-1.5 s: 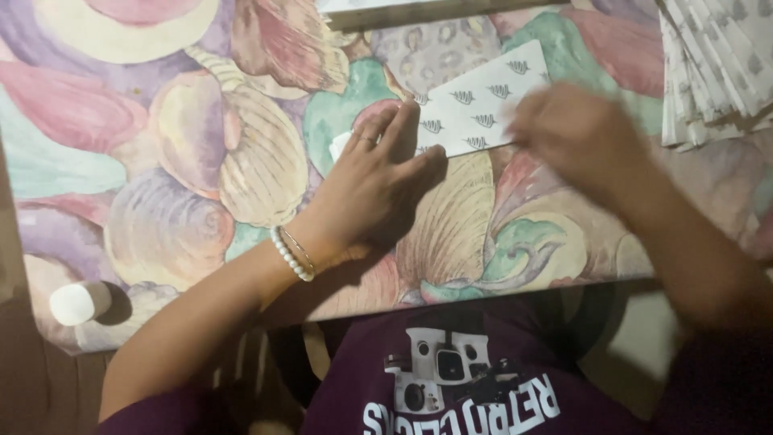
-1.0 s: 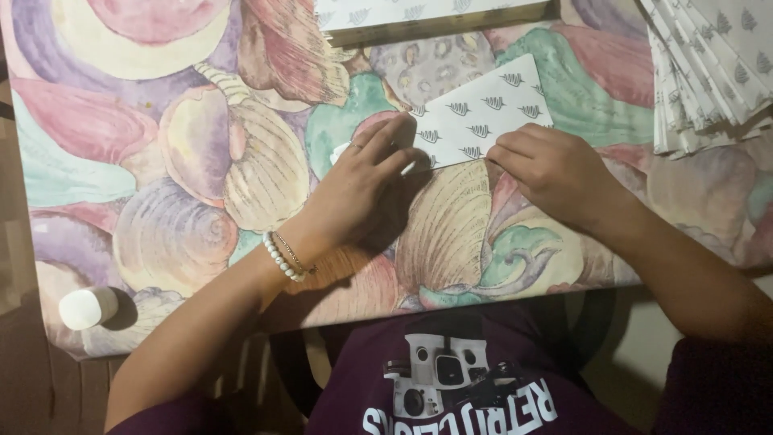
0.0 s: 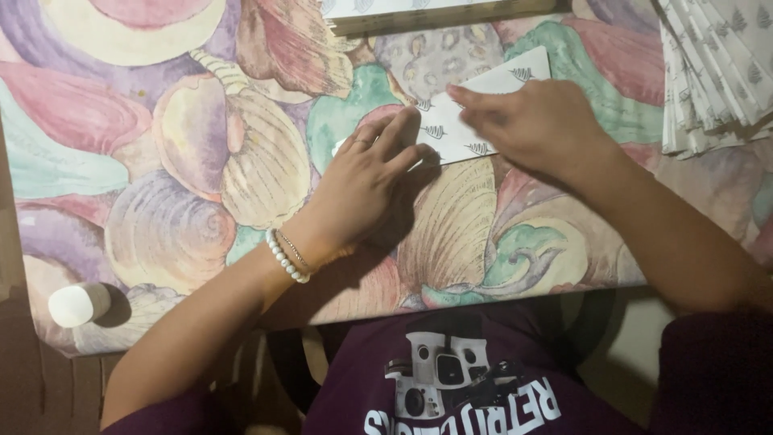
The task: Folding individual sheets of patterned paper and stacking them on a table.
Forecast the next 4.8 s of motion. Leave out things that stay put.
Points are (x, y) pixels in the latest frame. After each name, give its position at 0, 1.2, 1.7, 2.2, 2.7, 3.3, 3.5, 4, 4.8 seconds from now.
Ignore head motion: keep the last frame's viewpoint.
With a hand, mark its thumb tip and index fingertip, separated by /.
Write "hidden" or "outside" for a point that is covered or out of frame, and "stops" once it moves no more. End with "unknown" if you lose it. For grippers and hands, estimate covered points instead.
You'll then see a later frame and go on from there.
left hand: (410, 178)/(429, 156) (393, 222)/(417, 176) (406, 176)/(426, 155) (403, 175)/(431, 140) (386, 229)/(396, 170) (415, 222)/(412, 155) (409, 215)/(409, 159) (396, 239)/(405, 162) (313, 47)/outside
right hand: (467, 112)/(454, 94) (528, 159)/(507, 150) (519, 165)/(505, 152) (454, 126)/(456, 89) (524, 98)/(529, 69) (497, 161)/(486, 131) (460, 128)/(445, 103) (487, 91)/(485, 63) (597, 2)/(583, 4)

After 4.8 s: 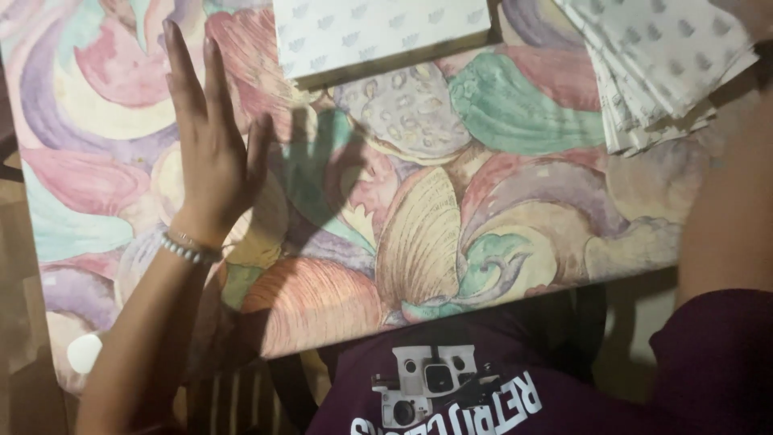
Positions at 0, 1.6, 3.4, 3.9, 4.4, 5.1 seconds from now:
white leaf-patterned paper sheet: (384, 27) (367, 27) (368, 24) (369, 97) (372, 106) (361, 71)
left hand: (270, 108)/(214, 45) (345, 63)/(345, 65) (353, 39)/(324, 23) (229, 65)/(314, 77) (294, 113)/(285, 99) (269, 109)/(258, 89)
right hand: (507, 37)/(497, 40) (409, 33)/(379, 35) unknown

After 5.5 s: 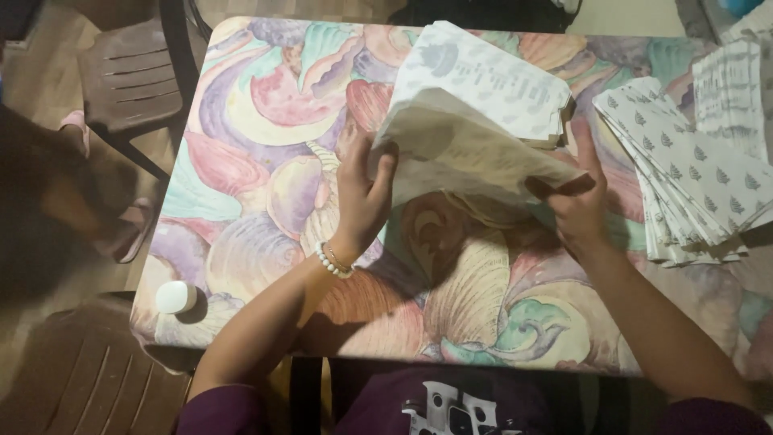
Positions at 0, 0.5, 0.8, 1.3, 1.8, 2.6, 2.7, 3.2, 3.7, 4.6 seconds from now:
right hand: (525, 186)/(589, 118) (538, 178)/(597, 115) (525, 179)/(584, 117) (523, 176)/(580, 122) (520, 178)/(580, 117) (516, 179)/(564, 125) (512, 180)/(557, 126) (514, 182)/(547, 137) (520, 176)/(537, 153) (548, 132)/(568, 106)

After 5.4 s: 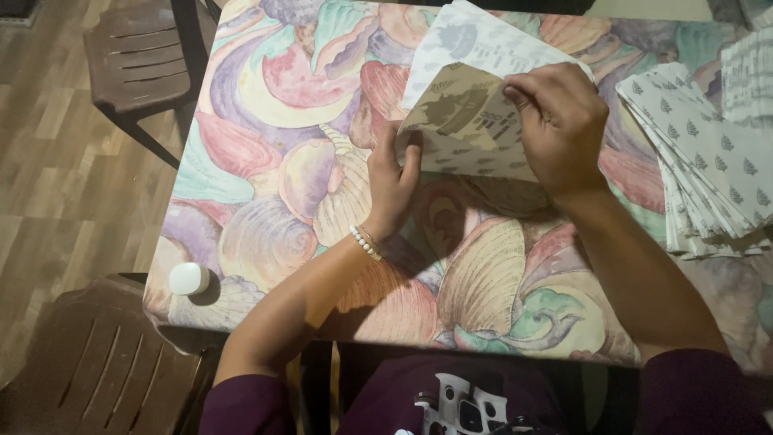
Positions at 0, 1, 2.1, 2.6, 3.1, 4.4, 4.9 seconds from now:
white leaf-patterned paper sheet: (477, 127) (479, 129) (474, 228) (473, 227) (480, 225) (480, 228) (488, 223)
left hand: (412, 144)/(414, 128) (419, 144)/(422, 134) (418, 156)/(423, 152) (408, 158)/(410, 160) (408, 159)/(409, 163) (418, 180)/(442, 167) (439, 185)/(445, 169)
right hand: (504, 84)/(507, 81) (506, 83)/(513, 77) (453, 161)/(450, 157) (457, 163)/(455, 159) (477, 171)/(461, 162) (466, 175)/(466, 173) (542, 178)/(522, 174)

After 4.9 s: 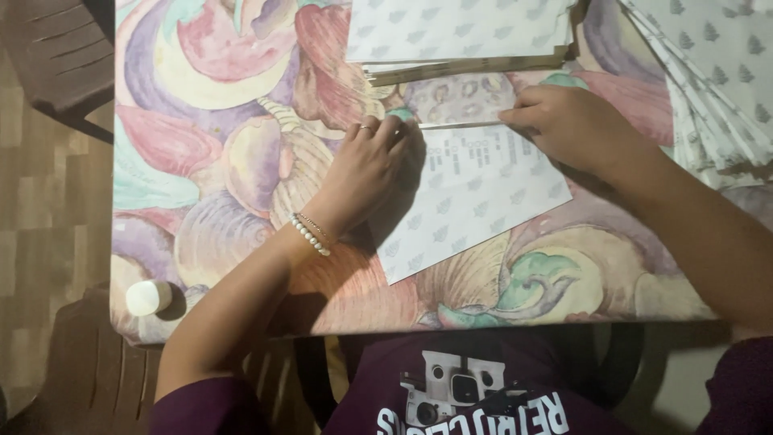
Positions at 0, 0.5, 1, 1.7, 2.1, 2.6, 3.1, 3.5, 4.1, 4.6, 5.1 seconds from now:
left hand: (402, 153)/(408, 132) (392, 162)/(409, 139) (391, 160)/(417, 130) (412, 156)/(435, 121) (427, 153)/(434, 137) (432, 156)/(449, 130) (437, 151)/(481, 118) (440, 152)/(474, 124) (446, 158)/(468, 133) (441, 157)/(478, 122) (423, 168)/(432, 127)
right hand: (523, 125)/(500, 122) (521, 143)/(479, 129) (511, 138)/(461, 123) (520, 130)/(447, 126) (547, 137)/(510, 122) (563, 141)/(490, 123) (530, 137)/(523, 133) (574, 140)/(565, 142) (546, 99)/(529, 88) (509, 139)/(505, 98) (496, 163)/(499, 128)

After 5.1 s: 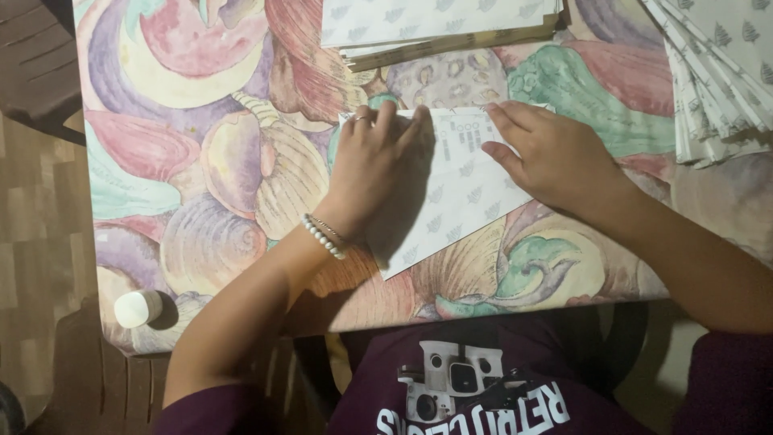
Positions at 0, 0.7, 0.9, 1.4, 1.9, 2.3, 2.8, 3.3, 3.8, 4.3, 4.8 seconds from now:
white leaf-patterned paper sheet: (453, 179) (450, 178) (448, 183) (465, 172) (472, 40) (471, 28) (529, 161) (497, 147) (511, 155) (517, 168) (506, 168)
left hand: (411, 157)/(417, 114) (366, 140)/(384, 110) (406, 129)/(422, 102) (466, 131)/(477, 115) (424, 66)/(420, 32) (420, 89)/(428, 76) (409, 129)/(414, 105) (390, 135)/(392, 130) (391, 182)/(395, 177) (406, 233)/(409, 206) (402, 218)/(407, 205)
right hand: (486, 148)/(488, 110) (545, 125)/(540, 107) (572, 84)/(611, 12) (690, 51)/outside (530, 74)/(583, 22) (498, 79)/(523, 23) (534, 122)/(467, 70) (468, 166)/(450, 144) (452, 244)/(451, 215) (454, 246)/(452, 221) (456, 206)/(449, 196)

